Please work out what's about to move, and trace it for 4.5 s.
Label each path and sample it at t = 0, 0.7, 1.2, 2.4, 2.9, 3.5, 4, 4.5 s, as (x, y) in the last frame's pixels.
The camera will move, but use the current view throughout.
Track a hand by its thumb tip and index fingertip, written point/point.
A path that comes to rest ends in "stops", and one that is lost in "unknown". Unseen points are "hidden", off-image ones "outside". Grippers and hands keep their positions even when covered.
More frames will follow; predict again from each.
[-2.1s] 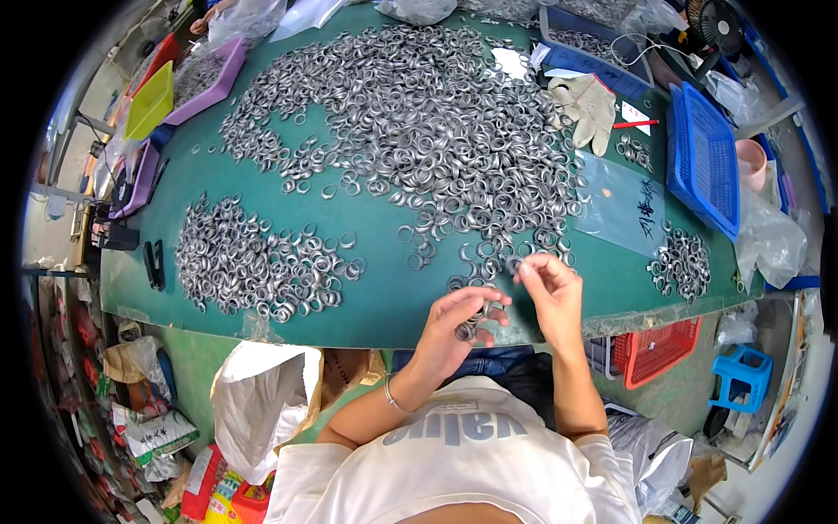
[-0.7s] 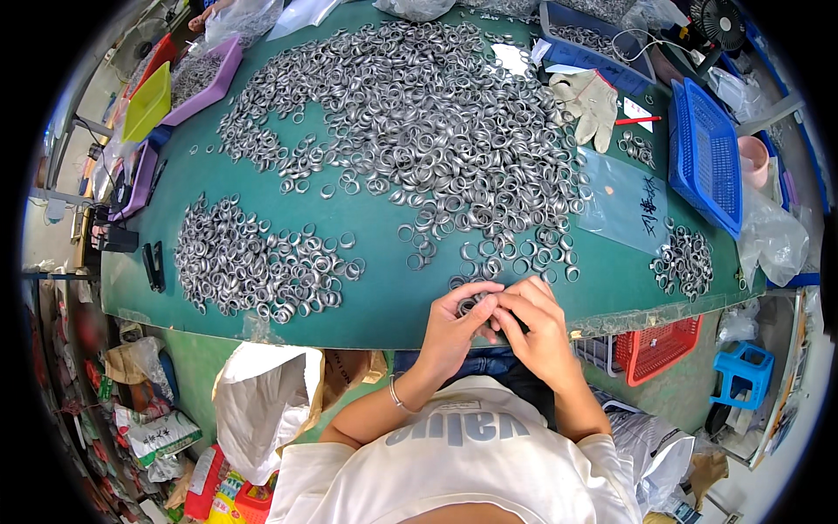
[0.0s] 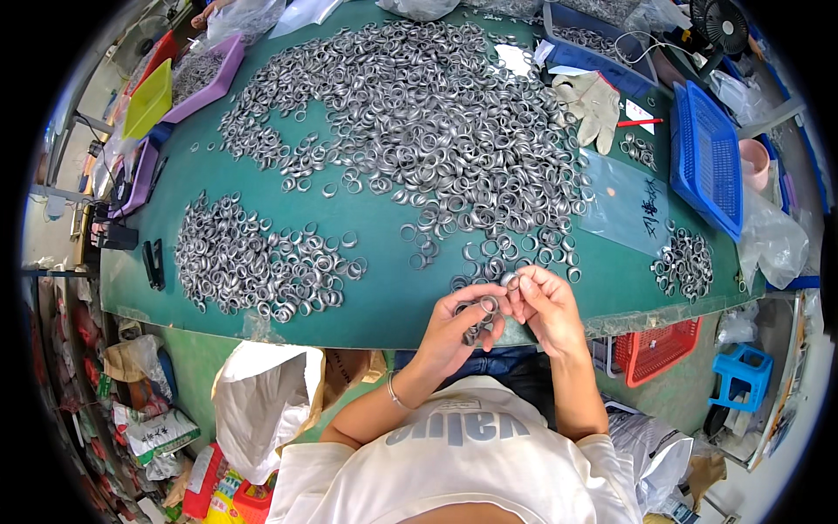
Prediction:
handful of metal rings: (478, 318) (476, 319) (480, 310) (508, 235) (513, 236) (483, 287) (489, 292) hidden
silver metal ring: hidden hidden hidden hidden (557, 229) (532, 274) hidden hidden
left hand: (483, 298)/(503, 293) (480, 295)/(501, 285) (478, 277)/(493, 295) (526, 233)/(533, 222) (535, 239)/(543, 231) (510, 286)/(519, 270) (510, 288)/(520, 287) (347, 255)/(340, 251)
right hand: (526, 275)/(513, 281) (521, 249)/(527, 250) (512, 245)/(521, 242) (552, 241)/(544, 210) (564, 236)/(559, 233) (547, 278)/(537, 274) (516, 305)/(516, 301) (485, 244)/(491, 197)

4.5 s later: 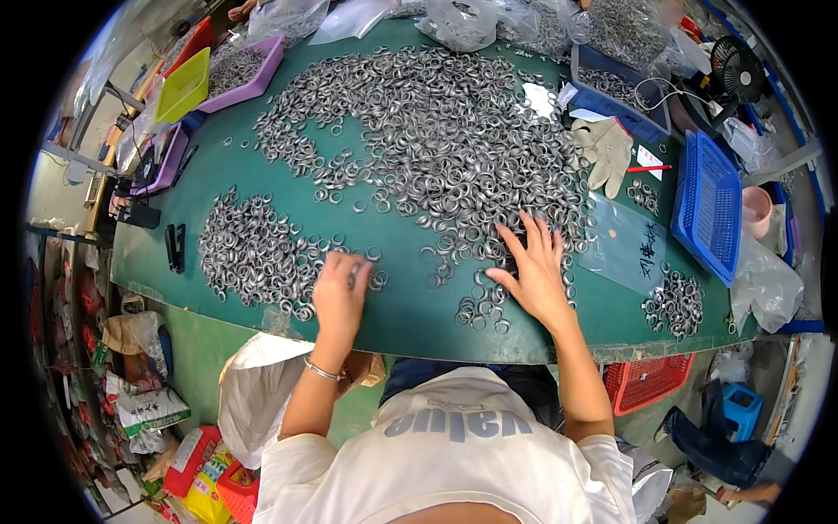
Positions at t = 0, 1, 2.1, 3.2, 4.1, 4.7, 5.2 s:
left hand: (369, 268)/(363, 264) (373, 270)/(370, 245) (346, 230)/(335, 214) (438, 177)/(419, 157) (470, 262)/(450, 226) (491, 277)/(464, 239) (520, 284)/(505, 249)
right hand: (493, 272)/(503, 230) (447, 322)/(434, 287) (461, 299)/(456, 275) (485, 281)/(478, 262) (499, 284)/(502, 259) (485, 300)/(477, 273) (517, 280)/(523, 270)

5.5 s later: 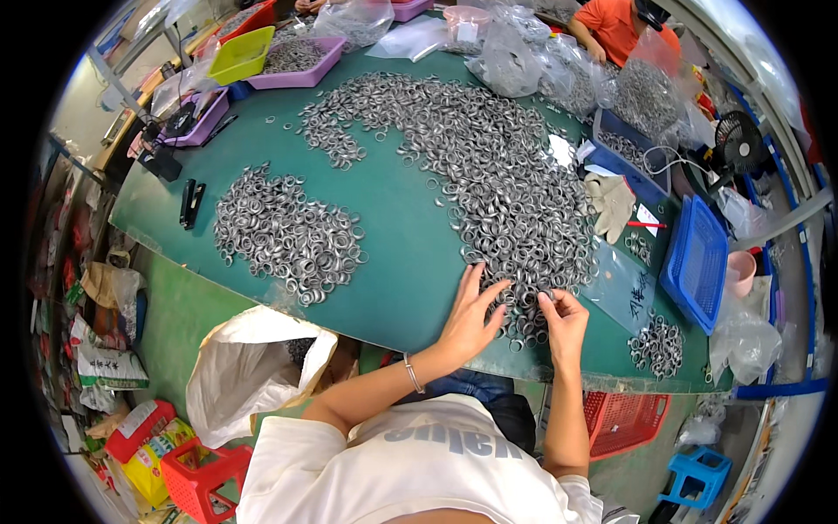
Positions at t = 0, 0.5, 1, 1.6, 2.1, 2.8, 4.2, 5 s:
left hand: (502, 309)/(507, 282) (516, 347)/(521, 336) (488, 333)/(506, 331) (509, 346)/(519, 322) (497, 339)/(510, 338) (492, 344)/(505, 336) (490, 330)/(501, 325) (483, 329)/(494, 339)
right hand: (540, 297)/(543, 298) (508, 355)/(513, 336) (526, 315)/(532, 309) (515, 348)/(521, 335) (513, 349)/(517, 343) (501, 348)/(505, 341) (505, 334)/(507, 329) (488, 350)/(491, 338)

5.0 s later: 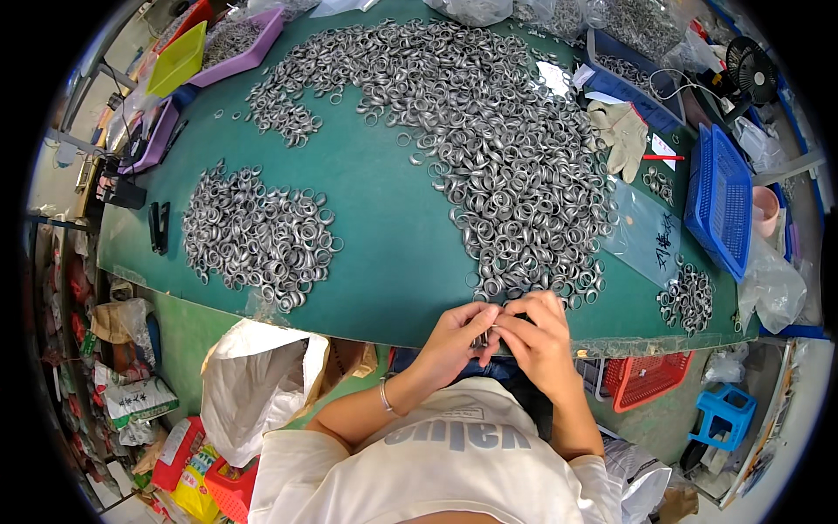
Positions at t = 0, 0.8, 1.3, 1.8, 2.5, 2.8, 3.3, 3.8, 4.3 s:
handful of metal rings: (481, 338) (474, 322) (475, 332) (477, 346) (482, 339) (472, 337) (479, 336) (472, 341) (480, 324)
left hand: (489, 307)/(504, 316) (498, 319)/(507, 306) (475, 299)/(494, 314) (493, 315)/(507, 309) (491, 309)/(509, 309) (477, 303)/(497, 302) (489, 307)/(506, 306) (489, 313)/(503, 306) (485, 302)/(500, 300)
right hand: (498, 333)/(500, 319) (512, 316)/(512, 317) (528, 304)/(532, 303) (519, 281)/(525, 274) (517, 326)/(517, 316) (520, 290)/(529, 278) (512, 326)/(512, 314) (529, 294)/(538, 288) (522, 258)/(525, 248)

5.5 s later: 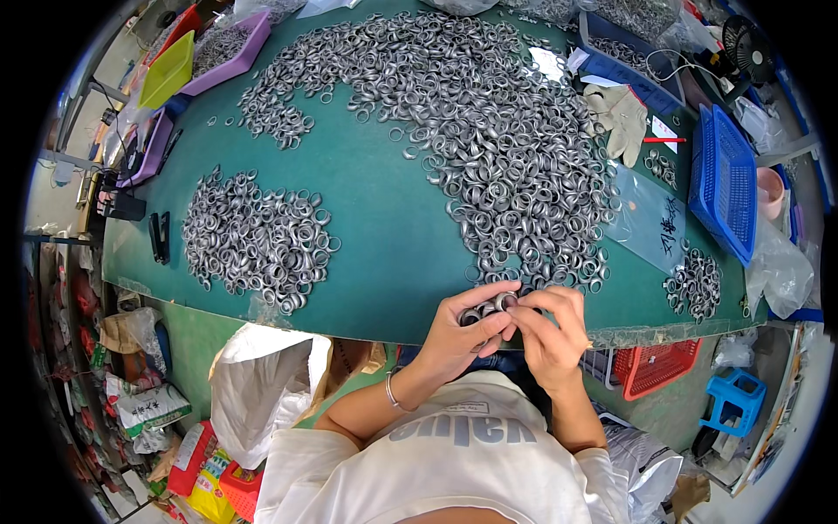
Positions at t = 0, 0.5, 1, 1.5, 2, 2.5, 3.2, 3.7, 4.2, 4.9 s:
handful of metal rings: hidden hidden hidden hidden (463, 307) (494, 313) (505, 308) (511, 306) (502, 309) (495, 315)
left hand: (505, 313)/(517, 288) (353, 255)/(353, 235) (359, 260)/(353, 242) (462, 297)/(483, 298) (478, 295)/(490, 281) (500, 288)/(515, 277) (510, 291)/(526, 279) (516, 289)/(532, 288) (508, 285)/(521, 276) (506, 287)/(521, 284)
right hand: (513, 319)/(515, 309) (516, 252)/(516, 235) (535, 251)/(538, 246) (491, 307)/(489, 292) (501, 296)/(496, 295) (561, 237)/(565, 229) (559, 256)/(563, 249) (534, 301)/(535, 292) (551, 252)/(555, 248) (535, 253)/(541, 253)

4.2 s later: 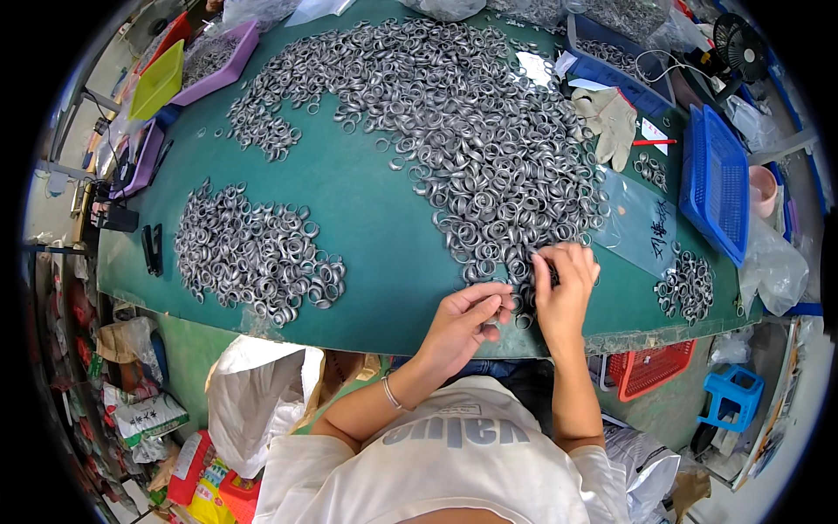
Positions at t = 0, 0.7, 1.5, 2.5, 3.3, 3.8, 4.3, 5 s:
left hand: (495, 294)/(509, 285) (493, 297)/(509, 293) (501, 299)/(515, 290) (505, 294)/(519, 296) (486, 278)/(503, 290) (493, 295)/(505, 281) (491, 300)/(507, 295) (509, 297)/(521, 296)
right hand: (538, 260)/(542, 256) (522, 262)/(528, 261) (561, 257)/(562, 253) (531, 308)/(534, 303) (521, 321)/(523, 310) (555, 260)/(566, 252) (550, 256)/(562, 247) (531, 313)/(531, 305)

